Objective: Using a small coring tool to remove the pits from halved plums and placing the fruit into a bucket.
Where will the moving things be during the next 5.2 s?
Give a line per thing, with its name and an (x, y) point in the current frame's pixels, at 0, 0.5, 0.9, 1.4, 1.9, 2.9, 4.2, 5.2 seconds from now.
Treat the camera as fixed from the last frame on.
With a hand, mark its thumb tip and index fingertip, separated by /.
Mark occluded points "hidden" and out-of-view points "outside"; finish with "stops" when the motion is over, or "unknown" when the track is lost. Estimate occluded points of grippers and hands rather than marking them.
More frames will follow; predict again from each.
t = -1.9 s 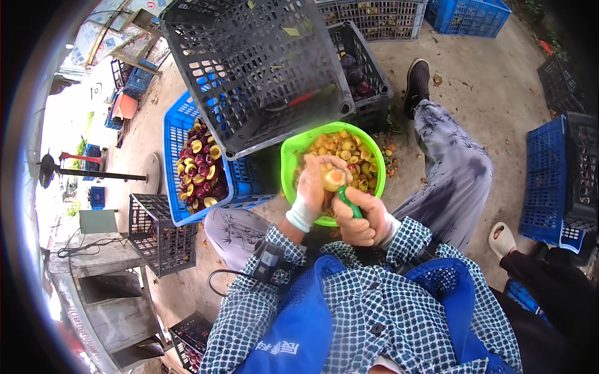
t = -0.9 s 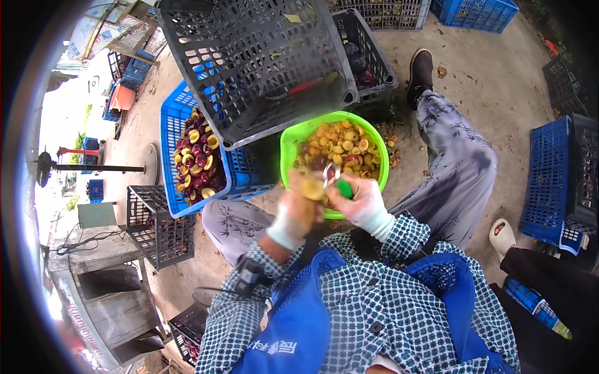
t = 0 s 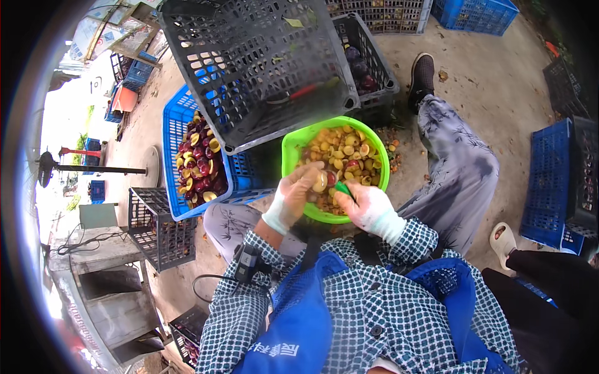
green-handled coring tool: (343, 189) (334, 195) (338, 215) (374, 166) (363, 170) (344, 191) (371, 171) (339, 189)
plum half: (319, 181) (322, 188) (326, 193) hidden hidden hidden hidden hidden
plum half: hidden hidden hidden hidden (338, 166) (331, 180) (197, 155) hidden
left hand: (313, 170)/(321, 167) (301, 168)/(329, 172) (307, 170)/(333, 180) (328, 159)/(332, 159) (336, 163)/(343, 160) (312, 165)/(336, 170) (212, 143)/(205, 138) (306, 162)/(333, 164)
right hand: (339, 195)/(343, 188) (330, 202)/(335, 197) (333, 205)/(335, 227) (381, 155)/(361, 175) (353, 177)/(358, 166) (341, 197)/(344, 191) (374, 159)/(362, 178) (338, 196)/(344, 193)

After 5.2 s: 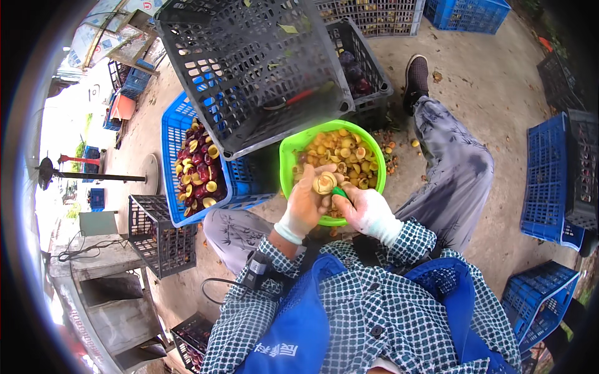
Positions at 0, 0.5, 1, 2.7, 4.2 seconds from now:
left hand: (305, 166)/(331, 167) (313, 164)/(333, 164) (306, 162)/(327, 165) (306, 162)/(334, 167) (327, 176)/(343, 178)
right hand: (337, 199)/(343, 196) (339, 194)/(341, 193) (336, 198)/(337, 193) (339, 193)/(344, 191) (340, 190)/(341, 179)

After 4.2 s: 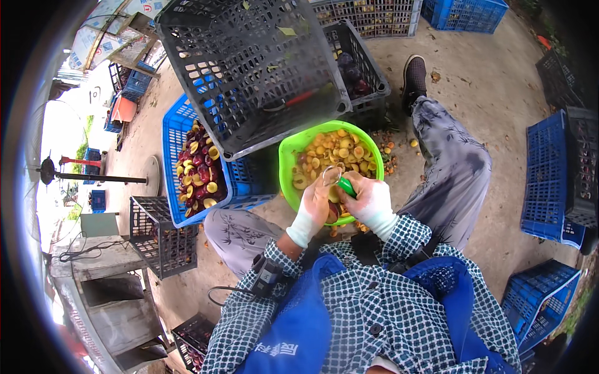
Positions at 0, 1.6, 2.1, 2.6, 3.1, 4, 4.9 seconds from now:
green-handled coring tool: (344, 185) (338, 187) (352, 173) (356, 169) (357, 170) (360, 165) (333, 193)
plum half: hidden (323, 178) (270, 168) hidden hidden hidden hidden
left hand: (325, 176)/(341, 178) (308, 163)/(332, 172) (260, 152)/(281, 158) (308, 177)/(303, 176) (269, 176)/(280, 173) (313, 201)/(304, 193) (300, 169)/(319, 166)
right hand: (338, 189)/(339, 179) (336, 195)/(340, 191) (346, 179)/(348, 182) (352, 175)/(351, 177) (349, 179)/(346, 178) (352, 171)/(350, 176) (328, 200)/(332, 193)

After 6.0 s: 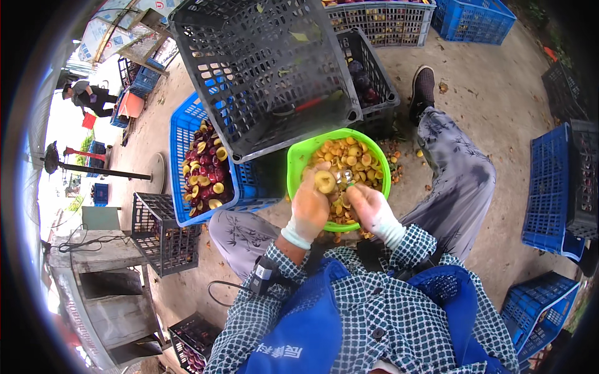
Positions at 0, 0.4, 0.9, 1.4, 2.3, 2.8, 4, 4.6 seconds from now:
green-handled coring tool: (350, 186) (341, 198) (346, 212) (331, 222) (413, 169) (355, 188) (339, 207) (351, 192)
plum half: hidden hidden hidden hidden hidden (337, 181) (330, 195) (306, 185)
left hand: (311, 173)/(329, 168) (312, 183)/(332, 174) (311, 170)/(336, 177) (308, 169)/(330, 177) (366, 209)/(373, 195) (319, 170)/(343, 166) (307, 173)/(339, 189) (272, 170)/(307, 176)
right hand: (350, 190)/(345, 199) (337, 203)/(339, 203) (344, 197)/(345, 222) (335, 220)/(340, 237) (431, 150)/(407, 157) (352, 195)/(357, 188) (338, 212)/(338, 221) (348, 199)/(358, 198)

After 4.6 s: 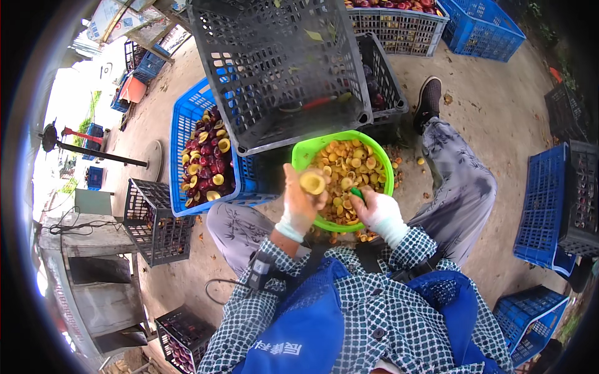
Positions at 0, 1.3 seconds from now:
red-handled knife: (312, 103) (328, 78)
left hand: (280, 164)/(314, 173) (323, 91)/(318, 89)
right hand: (351, 200)/(360, 200) (406, 152)/(395, 150)

